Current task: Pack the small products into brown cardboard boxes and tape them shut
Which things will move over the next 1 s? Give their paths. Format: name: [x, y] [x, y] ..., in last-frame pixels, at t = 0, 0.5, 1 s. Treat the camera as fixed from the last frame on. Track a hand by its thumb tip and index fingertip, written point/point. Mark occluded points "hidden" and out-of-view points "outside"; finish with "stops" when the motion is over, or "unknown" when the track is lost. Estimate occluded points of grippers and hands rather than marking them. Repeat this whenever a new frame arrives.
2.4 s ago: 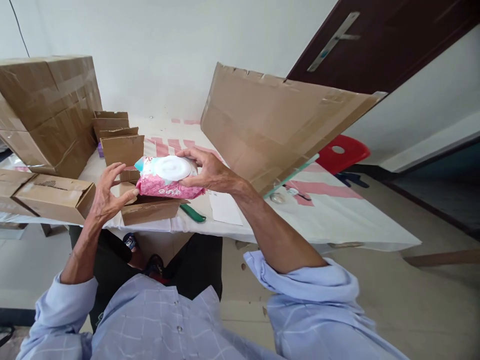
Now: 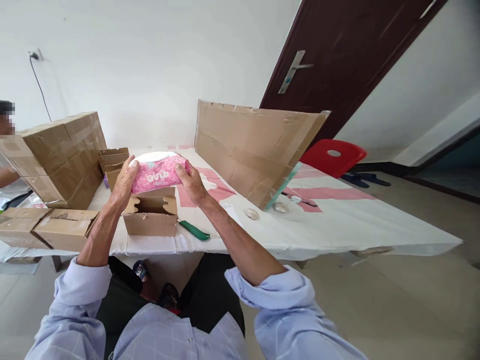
pink wet wipes pack: [158, 173] [166, 186] [179, 190]
right hand: [175, 164]/[167, 157] [180, 186]/[174, 172] [195, 197]/[192, 181]

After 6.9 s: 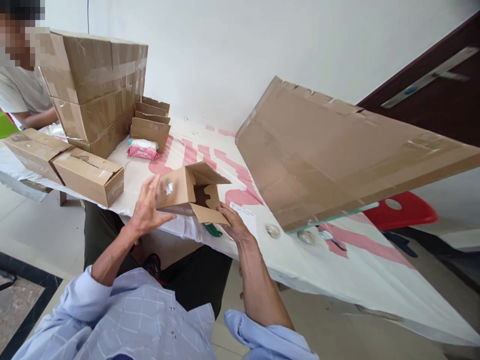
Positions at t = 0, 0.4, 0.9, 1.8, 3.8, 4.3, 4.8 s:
small open brown cardboard box: [187, 193] [163, 174] [164, 177] [176, 189] hidden hidden [177, 180]
left hand: [175, 217]/[164, 178] [155, 202]/[142, 165] [158, 201]/[139, 161] [163, 212]/[156, 171] unknown
right hand: [215, 210]/[212, 209] [212, 194]/[204, 194] [203, 210]/[199, 204] [240, 217]/[235, 209] [253, 209]/[250, 209] [247, 208]/[244, 209] [258, 204]/[251, 205]

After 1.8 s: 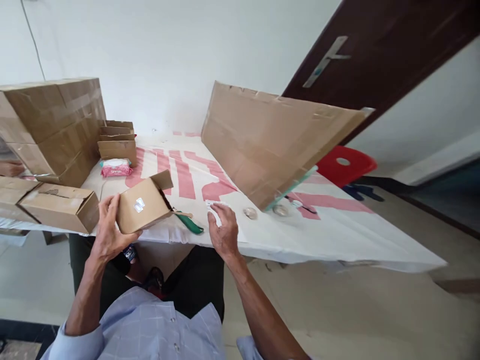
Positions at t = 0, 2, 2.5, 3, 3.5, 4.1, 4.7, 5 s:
small open brown cardboard box: [144, 204] hidden hidden [145, 195] [152, 207] [153, 210] stops
right hand: [209, 214]/[205, 207] [228, 201]/[226, 202] [224, 202]/[221, 204] [229, 196]/[224, 199] [164, 197]/[153, 196] [154, 205]/[154, 210] [157, 205]/[155, 210] [159, 204]/[156, 209]

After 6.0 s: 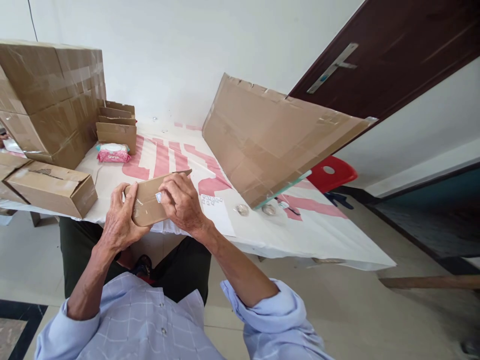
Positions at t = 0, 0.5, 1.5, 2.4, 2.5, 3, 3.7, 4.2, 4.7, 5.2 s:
right hand: [165, 191]/[157, 194] [163, 194]/[156, 197] [164, 194]/[158, 199] [157, 197]/[151, 200] [157, 197]/[150, 199] [155, 194]/[151, 198] [154, 193]/[154, 196] [153, 191]/[151, 197] [151, 195]/[149, 195] [147, 195]/[148, 197]

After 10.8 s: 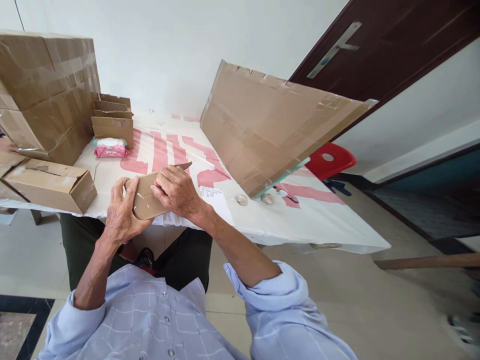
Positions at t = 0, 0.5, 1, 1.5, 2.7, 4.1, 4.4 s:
small open brown cardboard box: [155, 193] [156, 194] [157, 194] [157, 194] [161, 196] stops
left hand: [149, 214]/[139, 178] [148, 215]/[141, 178] [148, 215]/[141, 178] [149, 214]/[143, 178] [152, 216]/[148, 180] [154, 216]/[153, 180] [155, 217]/[153, 181]
right hand: [153, 184]/[156, 191] [152, 184]/[157, 191] [153, 184]/[157, 192] [154, 185]/[157, 192] [161, 187]/[163, 195] [165, 187]/[167, 195] [166, 187]/[168, 196]

